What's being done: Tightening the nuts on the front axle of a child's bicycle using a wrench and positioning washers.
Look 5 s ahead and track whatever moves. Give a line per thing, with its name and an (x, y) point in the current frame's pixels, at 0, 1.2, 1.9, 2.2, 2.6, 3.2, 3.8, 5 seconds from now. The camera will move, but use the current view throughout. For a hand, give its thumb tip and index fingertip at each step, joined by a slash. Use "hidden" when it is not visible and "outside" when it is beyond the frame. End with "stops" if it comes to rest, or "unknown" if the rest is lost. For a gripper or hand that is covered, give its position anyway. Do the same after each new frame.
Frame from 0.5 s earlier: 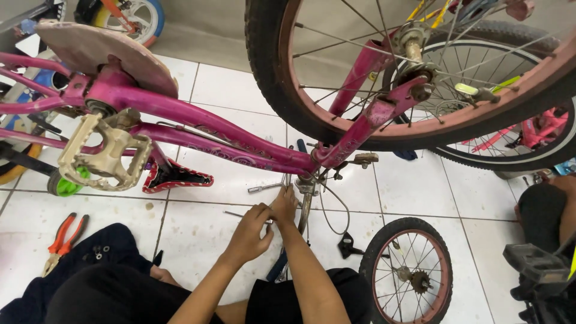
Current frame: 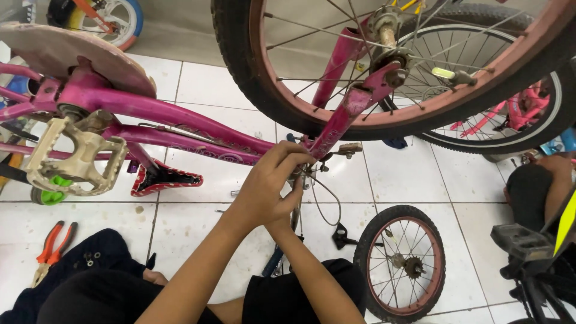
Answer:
metal ring wrench: hidden (327, 216) (326, 219) (333, 228) (370, 209) (438, 154) (460, 140) (359, 193)
left hand: (300, 178)/(314, 160) (278, 220)/(303, 222) (233, 230)/(294, 201) (254, 243)/(281, 207) (302, 228)/(319, 207) (390, 93)/(382, 66) (386, 89)/(375, 75) (341, 189)/(365, 170)
right hand: (266, 204)/(271, 205) (374, 200)/(360, 193) (376, 211)/(367, 198) (374, 229)/(369, 212) (395, 193)/(370, 180) (416, 137)/(406, 120) (424, 126)/(419, 112) (370, 203)/(357, 204)

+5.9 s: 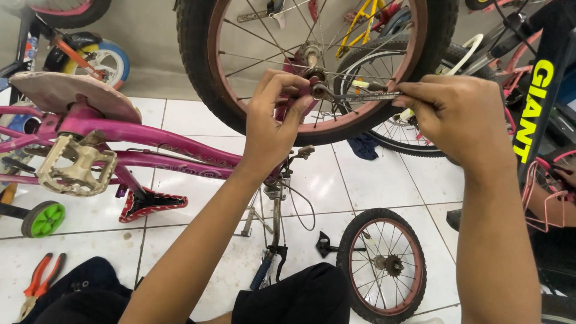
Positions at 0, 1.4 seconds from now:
metal ring wrench: (383, 95) (321, 138)
left hand: (312, 102)/(308, 88) (302, 101)/(313, 73)
right hand: (408, 100)/(403, 85) (322, 151)/(306, 179)

